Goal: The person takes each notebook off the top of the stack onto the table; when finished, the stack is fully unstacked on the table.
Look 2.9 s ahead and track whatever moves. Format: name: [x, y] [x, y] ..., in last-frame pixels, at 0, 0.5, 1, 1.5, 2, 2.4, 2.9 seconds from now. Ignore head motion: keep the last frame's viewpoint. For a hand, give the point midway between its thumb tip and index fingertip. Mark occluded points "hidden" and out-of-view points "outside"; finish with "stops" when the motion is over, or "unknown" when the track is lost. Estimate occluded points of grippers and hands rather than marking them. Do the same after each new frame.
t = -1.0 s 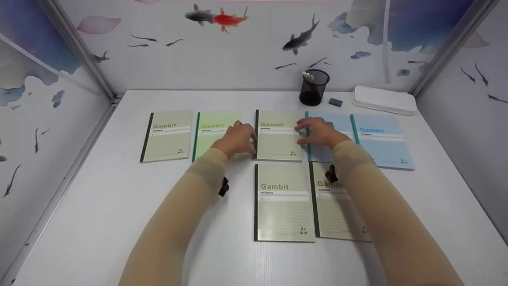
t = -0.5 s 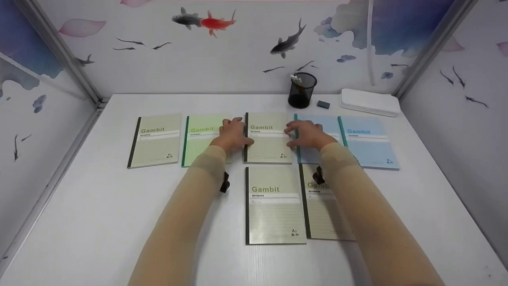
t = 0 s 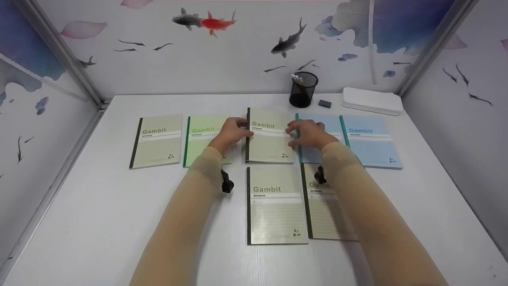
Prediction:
beige Gambit notebook with black spine: [270, 137] [270, 135] [269, 136] [260, 134] [242, 149] [229, 174] [215, 200]
left hand: [254, 129] [254, 127] [252, 127] [241, 126] [223, 140] [209, 163] [196, 187]

